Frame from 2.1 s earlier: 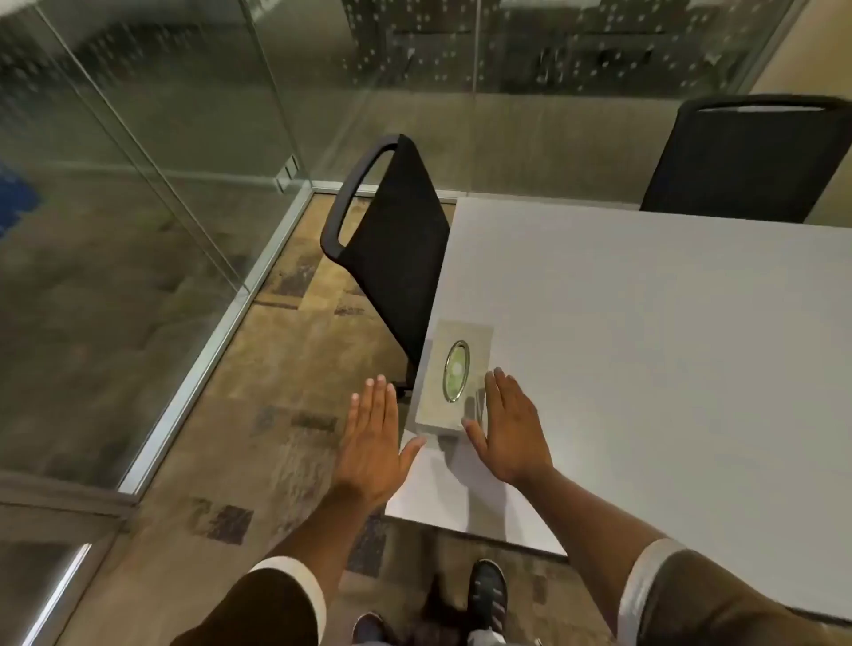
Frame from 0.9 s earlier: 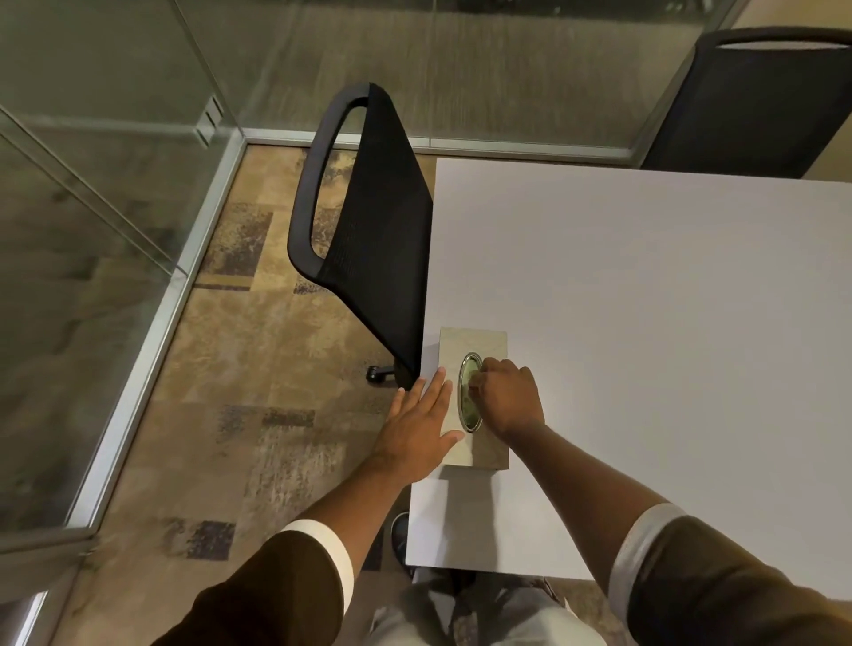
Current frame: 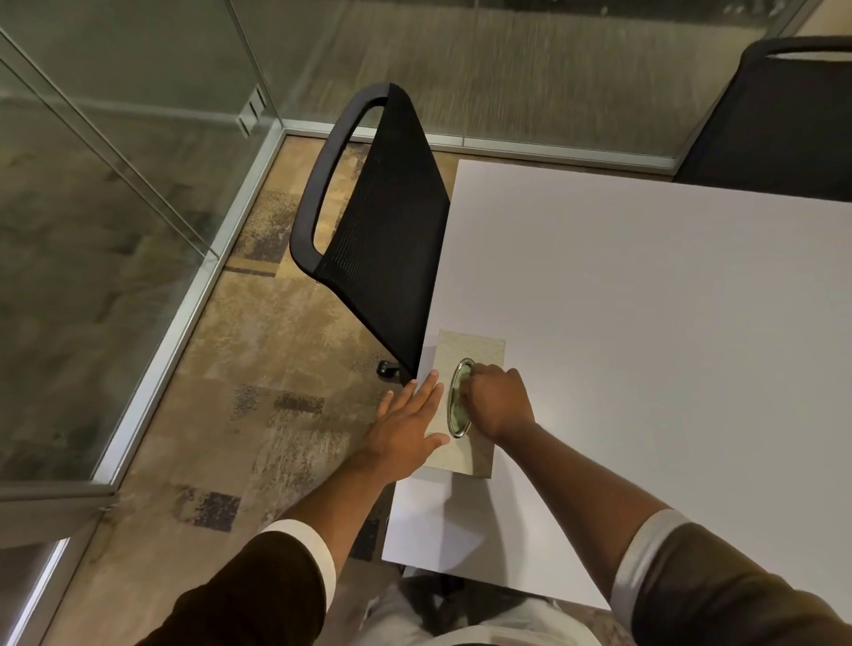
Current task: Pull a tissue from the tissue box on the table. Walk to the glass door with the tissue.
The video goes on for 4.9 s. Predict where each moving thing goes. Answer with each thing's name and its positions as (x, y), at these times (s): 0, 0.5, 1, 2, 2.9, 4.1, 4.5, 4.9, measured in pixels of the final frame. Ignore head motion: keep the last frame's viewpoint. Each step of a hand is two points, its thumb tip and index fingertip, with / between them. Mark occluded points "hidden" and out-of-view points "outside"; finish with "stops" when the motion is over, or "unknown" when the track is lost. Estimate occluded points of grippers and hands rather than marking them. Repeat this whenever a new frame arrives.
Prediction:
white tissue: hidden hidden (472, 388) (474, 391) (470, 374) outside outside outside
left hand: (446, 435)/(439, 383) (446, 435)/(438, 382) (447, 434)/(439, 381) (448, 434)/(439, 380) (430, 403)/(411, 356) outside outside outside
right hand: (471, 394)/(470, 397) (471, 391)/(471, 392) (478, 390)/(480, 384) (487, 377)/(488, 383) (488, 340)/(482, 355) outside outside outside

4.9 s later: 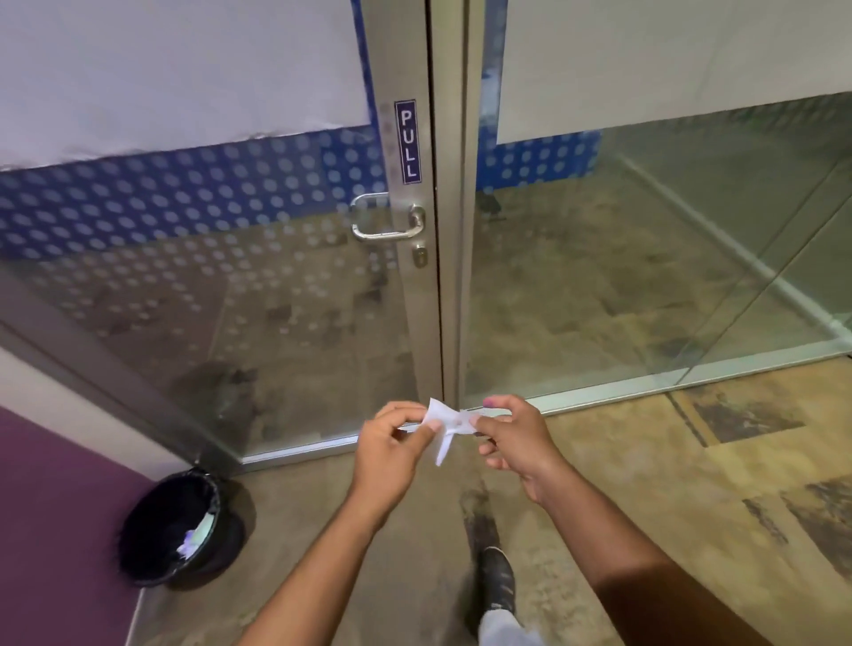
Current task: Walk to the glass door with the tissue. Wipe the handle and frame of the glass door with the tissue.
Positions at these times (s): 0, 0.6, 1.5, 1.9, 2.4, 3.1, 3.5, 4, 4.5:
white tissue: (449, 425) (443, 321) (366, 235) (369, 220) (383, 183) (395, 115) (386, 103) (389, 147) (384, 153)
left hand: (436, 422)/(441, 424) (426, 303)/(434, 306) (351, 226)/(362, 226) (358, 211)/(365, 203) (359, 182)/(375, 175) (350, 144)/(335, 113) (331, 116)/(298, 65) stops
right hand: (474, 420)/(480, 406) (440, 318)/(440, 321) (377, 239)/(376, 235) (380, 205)/(372, 199) (392, 177)/(404, 176) (409, 124)/(403, 108) (401, 105)/(393, 102) (393, 154)/(391, 146) (392, 157)/(392, 150)

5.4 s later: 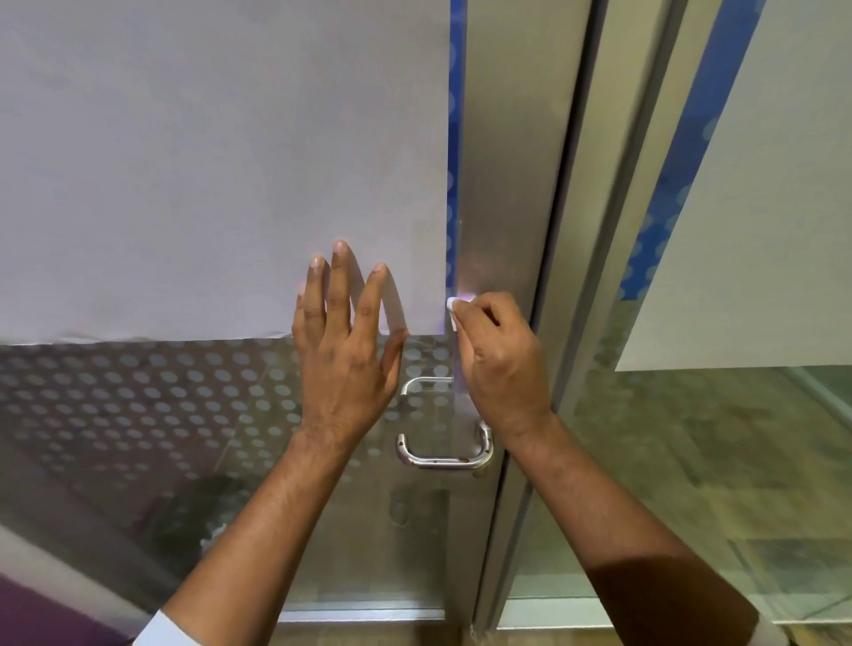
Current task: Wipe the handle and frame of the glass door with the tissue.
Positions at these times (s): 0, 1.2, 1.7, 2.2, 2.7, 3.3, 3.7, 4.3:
white tissue: (454, 308) (459, 321) (460, 350) (455, 377) (465, 337) (465, 395) (455, 380) (448, 395)
left hand: (397, 324)/(365, 264) (393, 320)/(364, 266) (394, 321)/(364, 266) (394, 321)/(365, 267) (393, 324)/(365, 267) (392, 329)/(370, 270) (434, 382)/(452, 394) (435, 387)/(446, 379)
right hand: (470, 315)/(463, 310) (470, 321)/(471, 315) (470, 340)/(473, 342) (464, 379)/(466, 375) (476, 333)/(481, 340) (468, 382)/(475, 387) (464, 377)/(469, 371) (462, 395)/(453, 376)

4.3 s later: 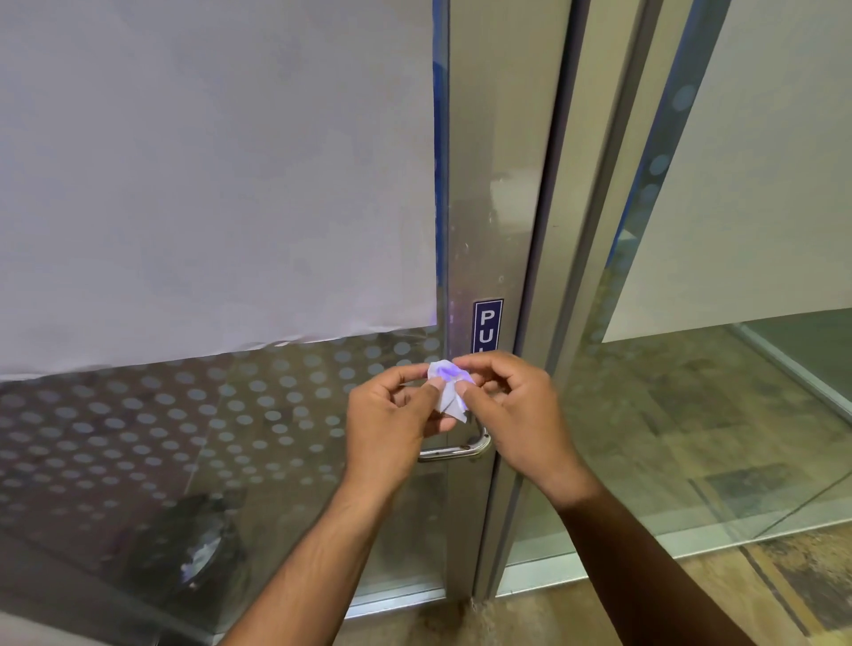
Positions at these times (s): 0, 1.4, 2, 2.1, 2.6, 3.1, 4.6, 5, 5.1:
white tissue: (450, 386) (452, 333) (445, 376) (448, 337) (439, 385) (442, 345) (487, 419) (481, 429) (485, 442)
left hand: (435, 379)/(447, 370) (376, 338)/(354, 270) (379, 337)/(355, 270) (379, 339)/(355, 270) (378, 338)/(356, 270) (376, 337)/(356, 270) (368, 341)/(355, 271) (372, 369)/(369, 317) (375, 395)/(373, 344)
right hand: (463, 384)/(452, 366) (474, 336)/(468, 325) (461, 379)/(460, 374) (463, 344)/(462, 341) (462, 401)/(455, 391) (469, 355)/(463, 354) (495, 420)/(481, 412) (496, 432)/(476, 427) (496, 436)/(475, 436)

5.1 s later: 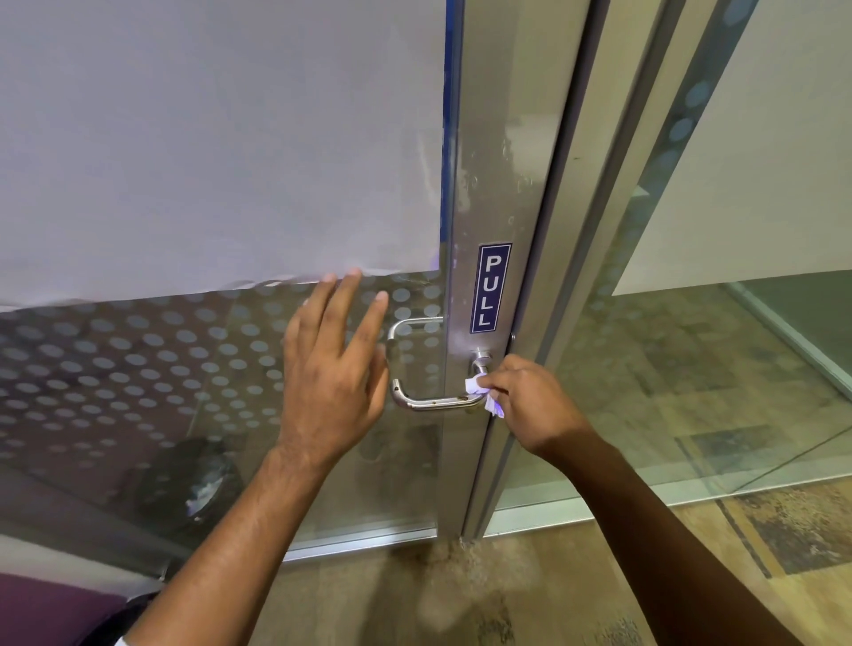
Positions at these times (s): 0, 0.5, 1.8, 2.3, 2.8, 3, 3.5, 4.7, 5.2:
white tissue: (483, 393) (477, 400) (448, 408) (431, 412) (409, 411) (402, 404) (399, 405) (395, 384) (392, 387)
left hand: (372, 341)/(370, 288) (355, 385)/(340, 327) (394, 411)/(379, 373) (397, 404)/(394, 380) (385, 402)/(389, 382) (385, 402)/(389, 382) (371, 401)/(387, 381) (368, 394)/(377, 375) (367, 393)/(374, 373)
right hand: (494, 388)/(473, 387) (490, 400)/(464, 396) (451, 405)/(444, 402) (425, 404)/(424, 405) (405, 389)/(408, 400) (398, 383)/(402, 387) (400, 393)/(403, 393) (389, 376)/(401, 378) (390, 381)/(401, 376)

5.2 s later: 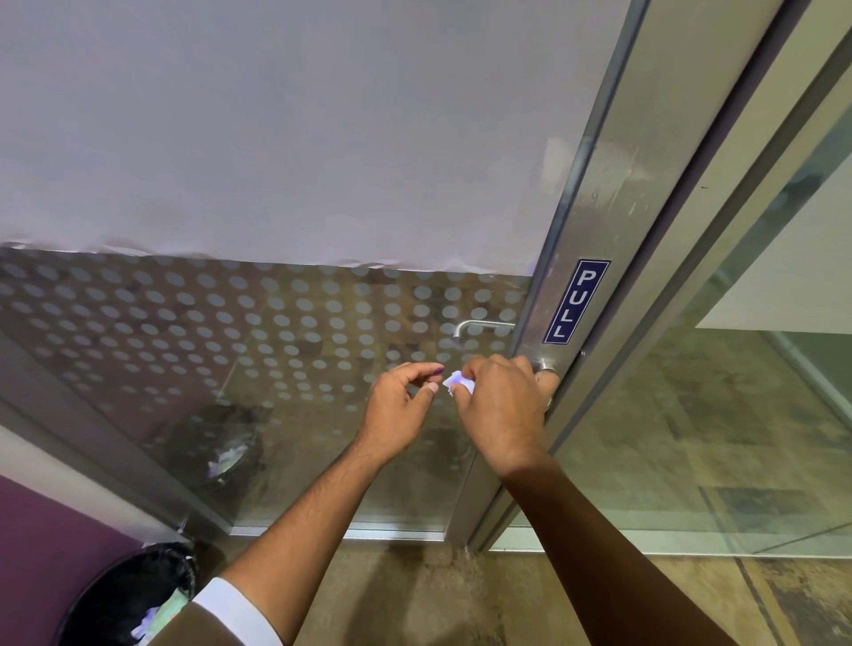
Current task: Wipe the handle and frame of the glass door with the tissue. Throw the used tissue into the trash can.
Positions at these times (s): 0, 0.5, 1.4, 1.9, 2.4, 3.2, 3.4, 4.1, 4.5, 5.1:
white tissue: (458, 382) (456, 381) (490, 406) (499, 406) (504, 406) (535, 393) (537, 398) (532, 400) (493, 400) (387, 451)
left hand: (430, 385)/(439, 366) (431, 386)/(439, 367) (430, 388)/(439, 369) (431, 390)/(440, 369) (434, 390)/(441, 370) (435, 387)/(442, 369) (435, 387)/(443, 369) (438, 391)/(444, 370) (426, 412)/(431, 386) (325, 491)/(321, 457)
right hand: (457, 377)/(467, 374) (457, 377)/(467, 380) (500, 417)/(502, 405) (520, 418)/(509, 396) (521, 420)/(509, 400) (540, 389)/(532, 385) (542, 394)/(533, 388) (536, 409)/(531, 400) (495, 412)/(497, 402) (385, 452)/(380, 446)

